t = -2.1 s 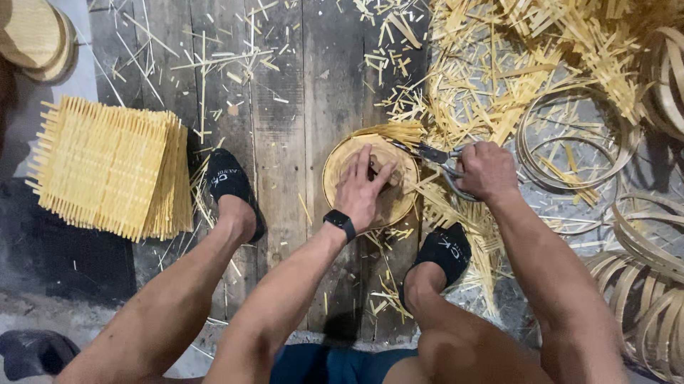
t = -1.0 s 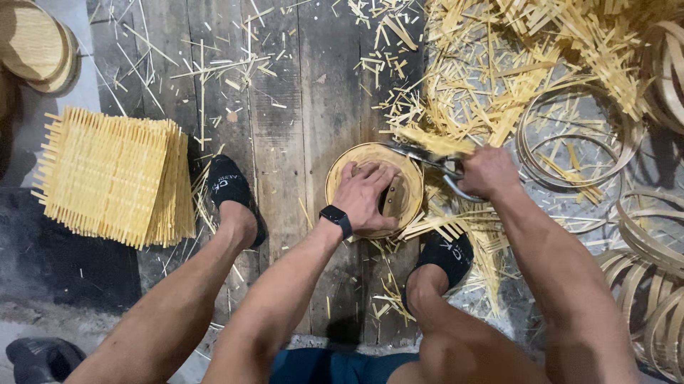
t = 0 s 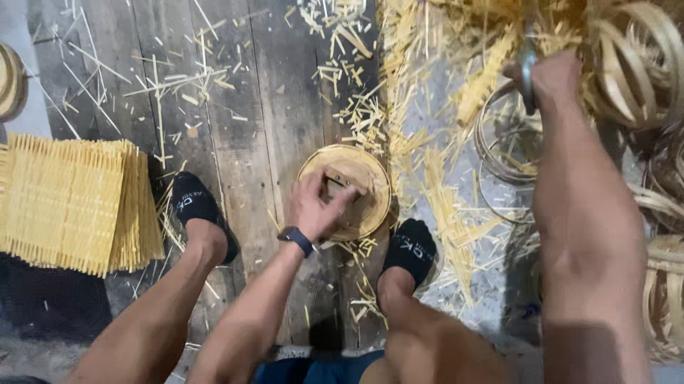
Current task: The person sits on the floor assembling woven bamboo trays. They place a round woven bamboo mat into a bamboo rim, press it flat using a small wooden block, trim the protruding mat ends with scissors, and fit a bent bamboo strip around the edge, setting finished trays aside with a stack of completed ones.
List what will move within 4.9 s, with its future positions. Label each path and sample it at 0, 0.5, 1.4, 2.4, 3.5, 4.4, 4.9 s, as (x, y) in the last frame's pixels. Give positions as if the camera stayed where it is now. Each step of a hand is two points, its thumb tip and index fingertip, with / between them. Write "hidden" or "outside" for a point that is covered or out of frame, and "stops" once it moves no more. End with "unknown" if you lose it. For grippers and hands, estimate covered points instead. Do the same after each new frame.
large metal scissors: (528, 59) (436, 142) stops
round wooden mold with block handle: (344, 192) (357, 198) (355, 193) (366, 172) (367, 150) (421, 186) (342, 170)
round woven bamboo tray: (344, 192) (356, 198) (355, 193) (359, 150) (364, 128) outside outside
left hand: (351, 192)/(325, 166) (359, 150)/(353, 144) (317, 181)/(306, 181) (331, 180)/(332, 155) (322, 135)/(329, 127) (239, 93)/(231, 89) (294, 152)/(290, 144)
right hand: (512, 70)/(530, 80) (393, 185)/(399, 176) (396, 198)/(398, 205) (378, 180)/(386, 158) (377, 151)/(364, 140) (445, 190)/(432, 169) (377, 176)/(368, 173)

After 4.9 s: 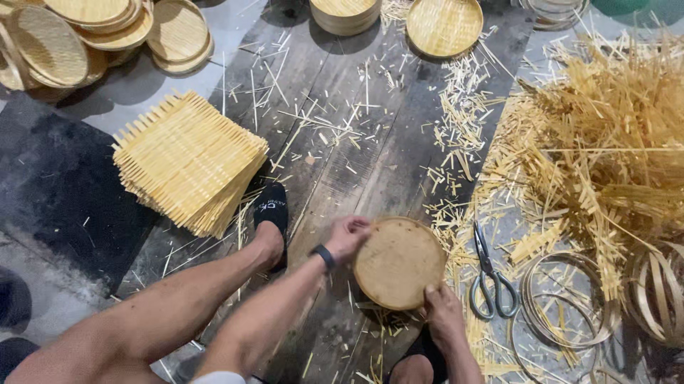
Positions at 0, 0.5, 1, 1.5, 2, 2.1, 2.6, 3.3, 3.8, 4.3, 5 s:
woven bamboo mat: (186, 157) (185, 151) (301, 119) (391, 262) (373, 267) (373, 266) (366, 251) (394, 259) stops
thin bamboo rim hoop: (553, 339) (553, 339) (553, 339) (553, 339) (553, 339) (553, 339) (553, 339) (446, 338) outside (420, 327) (401, 302)
left hand: (373, 228)/(372, 220) (226, 187)/(207, 174) (303, 185)/(311, 168) (347, 250)/(329, 231) (337, 257)/(333, 251) (338, 253)/(334, 245) (338, 249)/(324, 227) (431, 261)/(443, 275) (414, 288)/(415, 324) (394, 253)/(401, 283) (380, 245)/(377, 264)
right hand: (436, 284)/(424, 276) (437, 307)/(425, 306) (457, 296)/(439, 296) (426, 289)/(430, 281) (416, 295)/(421, 290) (420, 293)/(424, 288) (482, 317)/(502, 320) outside (428, 360)/(443, 351) (453, 298)/(474, 279) (476, 279)/(465, 298)

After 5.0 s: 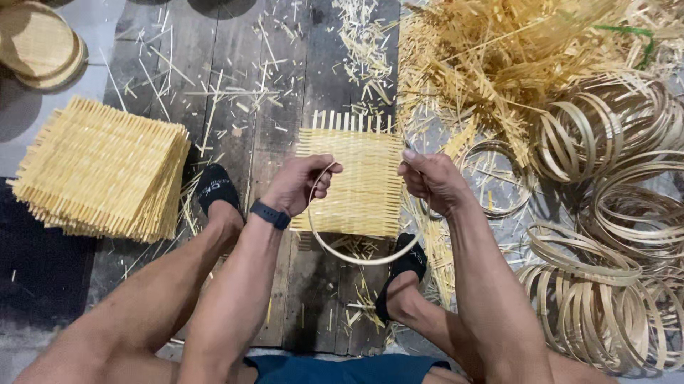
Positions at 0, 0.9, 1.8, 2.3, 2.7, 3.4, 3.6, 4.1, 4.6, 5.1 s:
thin bamboo rim hoop: (363, 208) (347, 185) (348, 188) (348, 188) (358, 185) (350, 188) (351, 192) (345, 193) (345, 190) (348, 186)
left hand: (325, 155)/(328, 171) (303, 181)/(298, 170) (306, 182)/(301, 179) (312, 171)/(305, 165) (346, 137)/(346, 136) (348, 137)/(345, 142) (349, 137)/(342, 148) (346, 140)/(337, 153) (332, 143)/(324, 159) (340, 149)/(326, 149)
right hand: (411, 153)/(408, 174) (388, 182)/(393, 172) (390, 184)/(396, 179) (368, 189)/(378, 169) (323, 224)/(325, 186) (360, 143)/(359, 133) (361, 142)/(360, 142) (369, 146)/(367, 160) (351, 128)/(353, 140) (413, 151)/(420, 152)

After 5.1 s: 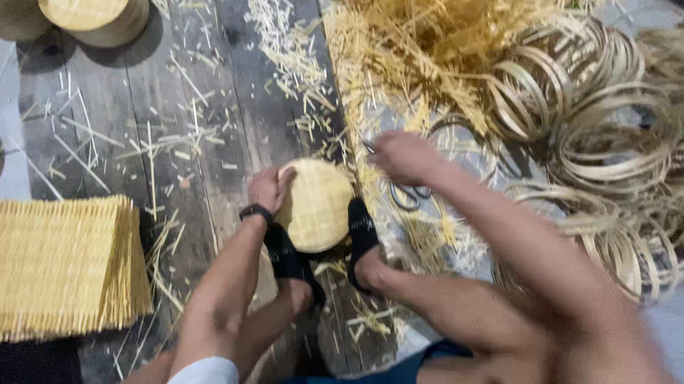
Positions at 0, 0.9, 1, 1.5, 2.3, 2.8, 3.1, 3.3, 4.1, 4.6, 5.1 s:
large metal scissors: (404, 190) (402, 182) (407, 192) (409, 204) (375, 181) (379, 184) (376, 181) (390, 184) (382, 185) (376, 182) (373, 179)
round wooden mold with block handle: hidden (318, 197) (314, 193) (330, 188) (341, 198) (341, 208) (347, 204) (345, 204) (338, 203) (335, 207) (332, 209)
woven bamboo mat: (316, 204) (314, 200) (315, 198) (329, 193) (336, 204) (335, 215) (339, 213) (337, 211) (328, 208) stops
left hand: (296, 171)/(283, 173) (340, 193)/(285, 176) (337, 189)/(283, 169) (339, 212)/(308, 168) (355, 216)/(336, 170) (350, 235)/(354, 184) (347, 219)/(328, 177) (342, 218)/(337, 178) (348, 224)/(317, 175) (344, 227)/(316, 180) (332, 238)/(333, 182)
right hand: (367, 162)/(375, 158) (410, 207)/(414, 196) (408, 215)/(417, 206) (401, 216)/(415, 214) (395, 190)/(409, 178) (397, 189)/(402, 178) (396, 191)/(406, 177) (402, 192)/(407, 181) (405, 183)/(406, 180) (389, 187)/(401, 174) (389, 188)/(403, 172)

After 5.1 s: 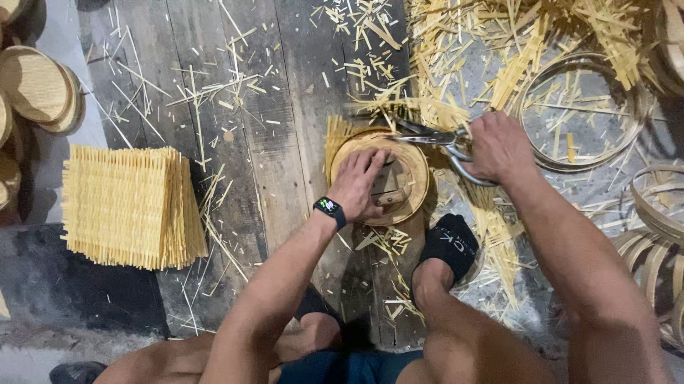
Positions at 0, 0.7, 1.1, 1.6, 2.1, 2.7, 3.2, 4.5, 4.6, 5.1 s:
large metal scissors: (444, 141) (446, 151) (441, 147) (434, 148) (426, 151) (424, 155) (588, 249) (478, 153) (471, 143) (469, 144)
left hand: (380, 212)/(387, 147) (405, 182)/(352, 140) (389, 194)/(383, 143) (377, 206)/(393, 158) (396, 219)/(411, 176) (387, 221)/(404, 205) (393, 182)/(379, 154) (372, 134)/(364, 131) (387, 134)/(379, 128) (396, 139)/(390, 131)
right hand: (463, 156)/(487, 136) (460, 163)/(480, 148) (460, 157)/(476, 148) (452, 161)/(474, 143) (446, 165)/(467, 144) (449, 163)/(464, 149) (581, 260)/(587, 251) (478, 175)/(496, 162) (454, 175)/(473, 154) (422, 169)/(433, 166)

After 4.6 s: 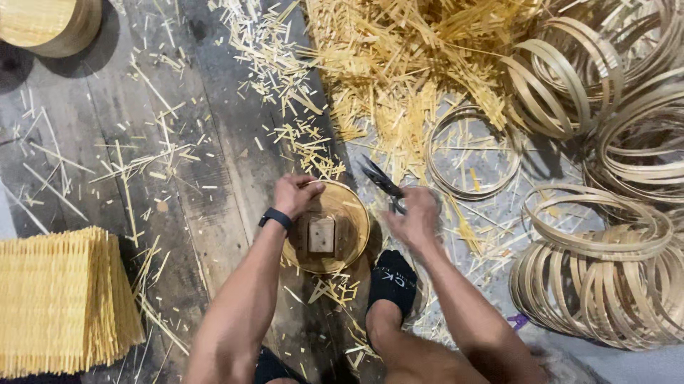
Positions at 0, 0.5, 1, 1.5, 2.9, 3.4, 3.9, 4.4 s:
round wooden mold with block handle: (323, 230) (325, 234) (327, 232) (326, 226) (340, 219) (378, 219) (353, 224) (316, 224)
woven bamboo mat: (324, 226) (326, 231) (327, 230) (326, 226) (329, 201) (288, 216) hidden hidden
left hand: (320, 186)/(313, 181) (329, 188)/(323, 182) (290, 223)/(284, 219) (294, 242)/(302, 240) (298, 212)/(300, 197) (253, 242)/(256, 235) (309, 196)/(324, 206) (155, 238)/(111, 227)
right hand: (384, 215)/(397, 194) (356, 212)/(366, 208) (368, 232)/(366, 237) (365, 240)/(360, 243) (337, 223)/(333, 207) (403, 226)/(386, 210) (386, 218)/(365, 211) (348, 234)/(345, 242)

